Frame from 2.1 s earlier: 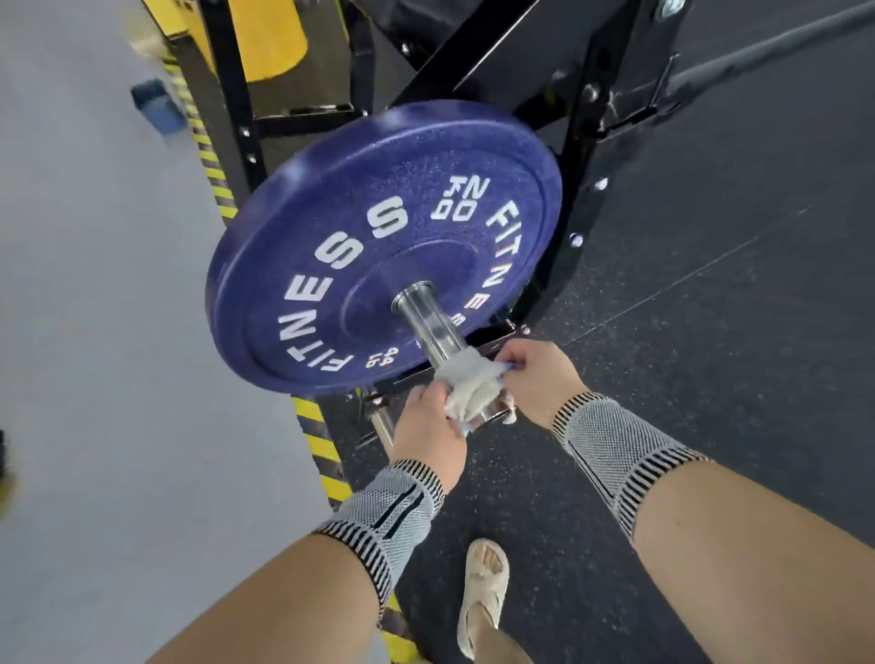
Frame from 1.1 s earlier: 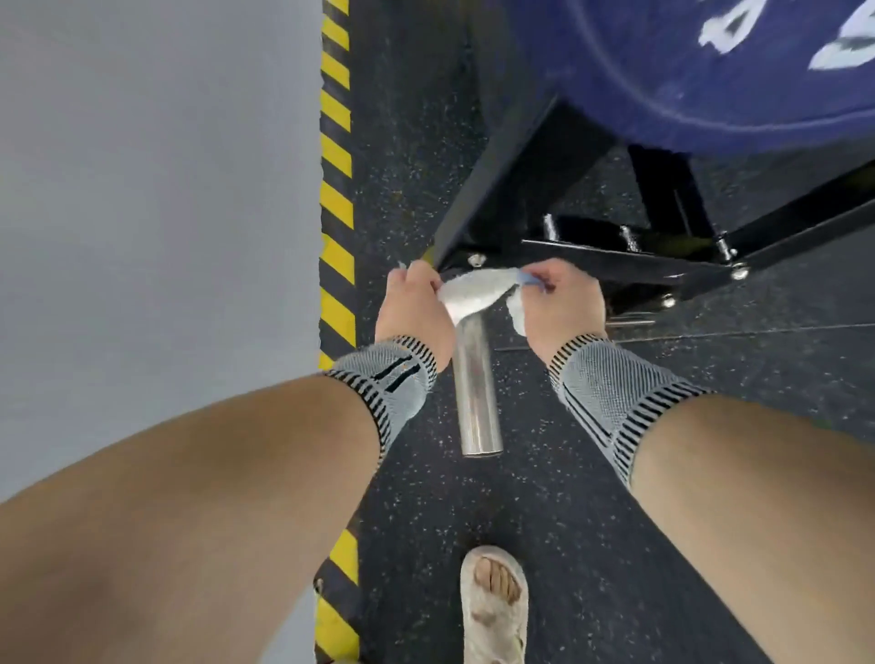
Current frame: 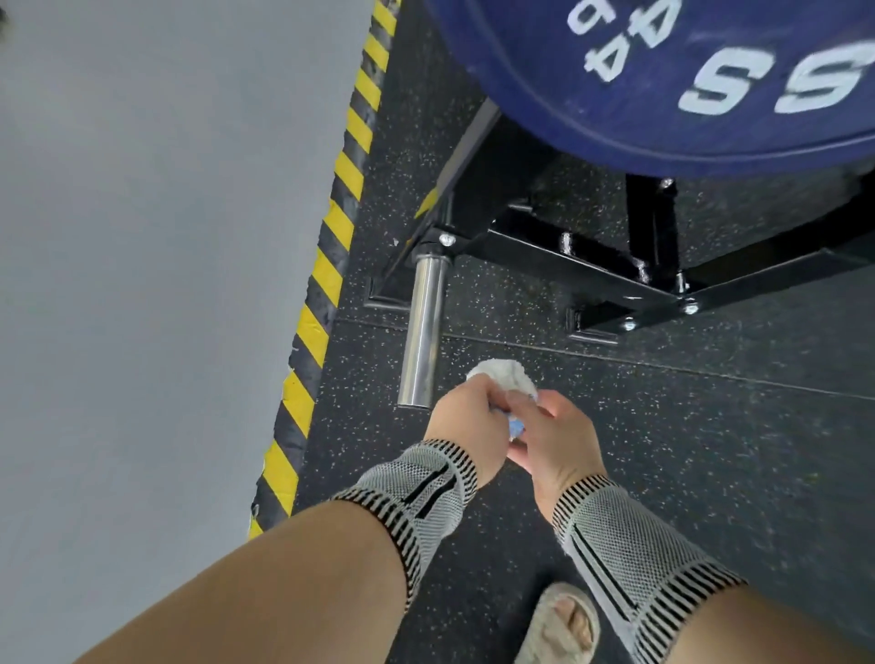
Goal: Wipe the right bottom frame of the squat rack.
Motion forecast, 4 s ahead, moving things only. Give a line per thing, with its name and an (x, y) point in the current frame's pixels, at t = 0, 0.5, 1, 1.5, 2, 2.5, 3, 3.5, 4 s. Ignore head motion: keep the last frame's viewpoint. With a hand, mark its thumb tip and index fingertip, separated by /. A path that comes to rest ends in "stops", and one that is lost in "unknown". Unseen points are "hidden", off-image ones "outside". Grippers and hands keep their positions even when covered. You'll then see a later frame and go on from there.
white and blue cleaning cloth: (503, 383) (552, 247) (609, 255) (657, 267) (651, 293) (601, 283) (555, 270) (510, 264) (519, 258)
left hand: (485, 404)/(506, 404) (513, 299)/(532, 255) (538, 265)/(563, 236) (569, 285)/(594, 241) (554, 312)/(575, 267) (545, 315)/(559, 272) (504, 306)/(510, 261) (473, 302)/(471, 258) (484, 299)/(488, 256)
right hand: (507, 391)/(510, 394) (568, 246)/(567, 248) (614, 274)/(609, 254) (651, 286)/(653, 272) (636, 300)/(649, 293) (601, 294)/(598, 284) (562, 281)/(556, 277) (517, 280)/(510, 264) (515, 273)/(518, 258)

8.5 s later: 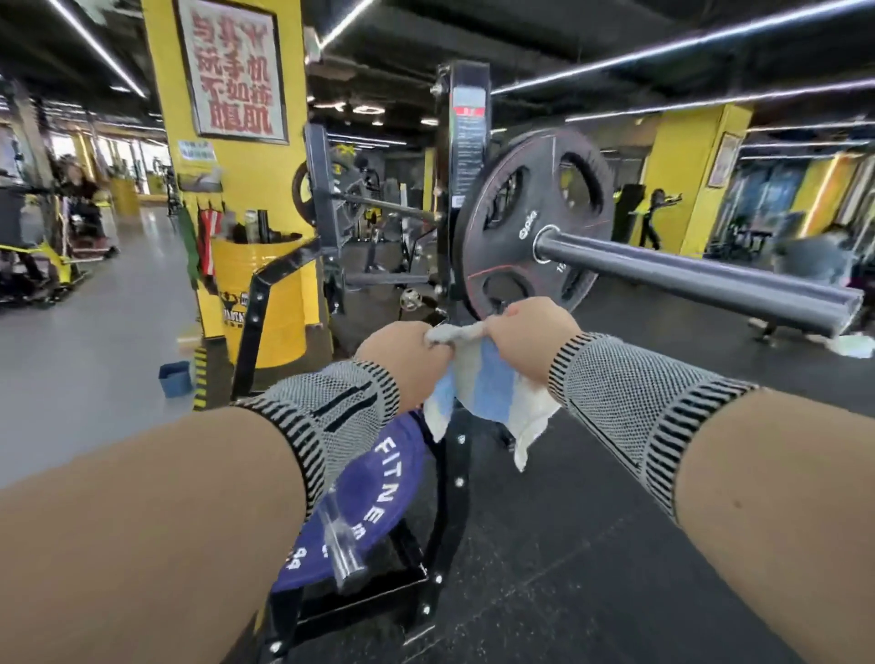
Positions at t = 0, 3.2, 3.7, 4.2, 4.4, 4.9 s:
white and blue cleaning cloth: (485, 381) (530, 232) (523, 271) (624, 324) (665, 338) (619, 320)
left hand: (445, 340)/(433, 361) (583, 206)/(592, 214) (671, 256)/(647, 262) (832, 300)/(818, 290) (869, 284)/(830, 292) (783, 253)/(763, 255)
right hand: (485, 328)/(497, 343) (599, 186)/(586, 187) (599, 249)/(582, 247) (851, 263)/(796, 290) outside (771, 277)/(758, 258)

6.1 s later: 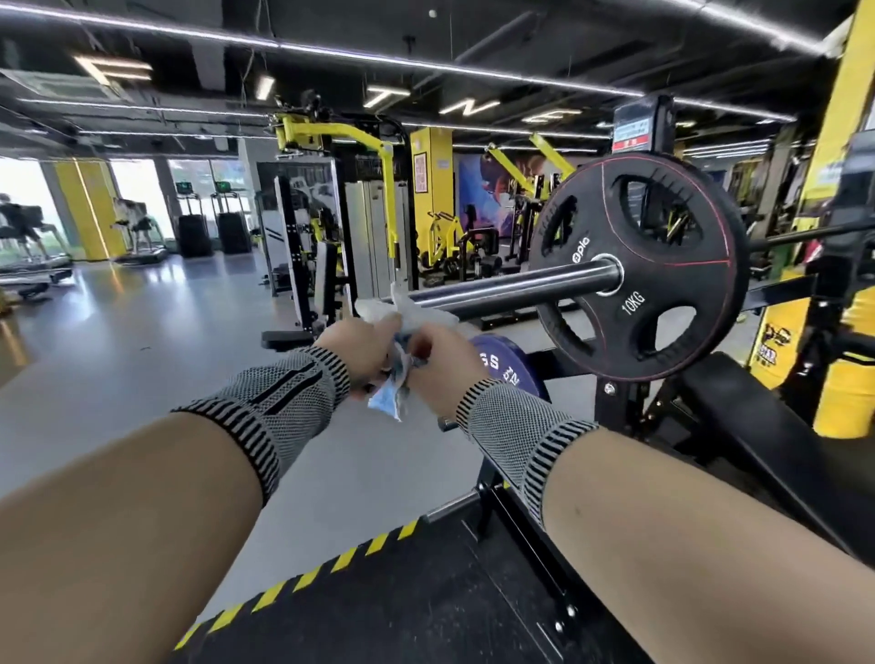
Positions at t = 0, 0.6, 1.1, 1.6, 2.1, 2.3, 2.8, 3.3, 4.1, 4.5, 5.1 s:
white and blue cleaning cloth: (396, 353) (565, 554) outside outside outside outside outside outside outside (872, 536) (684, 431)
left hand: (394, 316)/(391, 356) (590, 481)/(597, 494) (716, 617)/(728, 628) outside outside outside outside outside/(858, 636) (871, 563)/(811, 541) (799, 561)/(762, 544) (648, 444)/(634, 446)
right hand: (408, 369)/(403, 359) (611, 524)/(609, 507) (723, 619)/(715, 617) outside outside outside outside outside outside (817, 527)/(790, 527) (660, 440)/(647, 437)

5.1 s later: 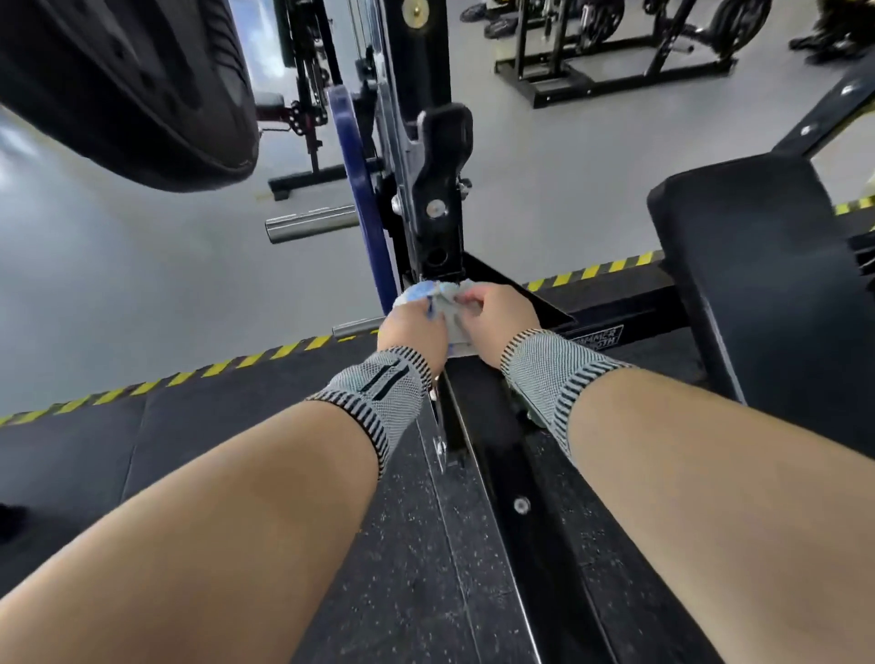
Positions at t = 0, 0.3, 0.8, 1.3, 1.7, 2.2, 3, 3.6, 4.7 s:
white and blue cleaning cloth: (442, 307) (457, 336) outside outside hidden outside (440, 426) hidden outside
left hand: (435, 310)/(430, 308) (435, 360)/(431, 348) (522, 600)/(504, 599) outside outside outside (452, 453)/(457, 422) outside (187, 661)/outside
right hand: (462, 306)/(458, 296) (473, 337)/(466, 328) (575, 595)/(559, 574) outside outside outside (469, 406)/(456, 391) outside outside

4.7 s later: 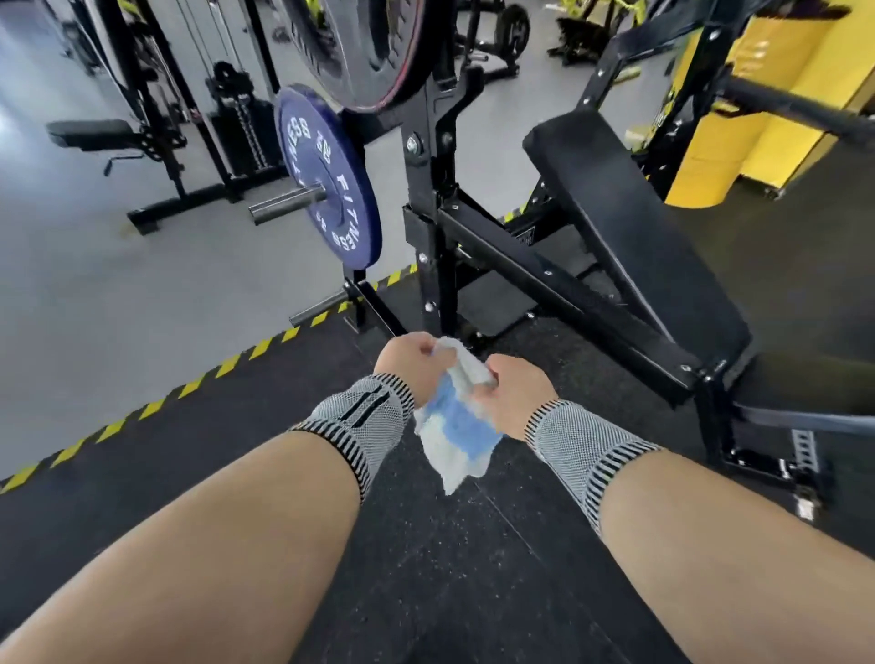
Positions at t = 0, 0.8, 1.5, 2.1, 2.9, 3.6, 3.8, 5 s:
white and blue cleaning cloth: (455, 416) (653, 470) (763, 300) (628, 218) (542, 200) (546, 231) (531, 242) (501, 254)
left hand: (446, 351)/(434, 365) (640, 432)/(620, 441) (750, 281)/(758, 281) (608, 211)/(598, 208) (516, 240)/(506, 220) (517, 245)/(511, 218) (525, 256)/(512, 229) (496, 261)/(500, 261)
right hand: (475, 377)/(494, 390) (663, 448)/(691, 458) (771, 273)/(769, 269) (628, 201)/(621, 198) (544, 214)/(535, 201) (551, 222)/(550, 221) (531, 234)/(534, 238) (510, 239)/(506, 240)

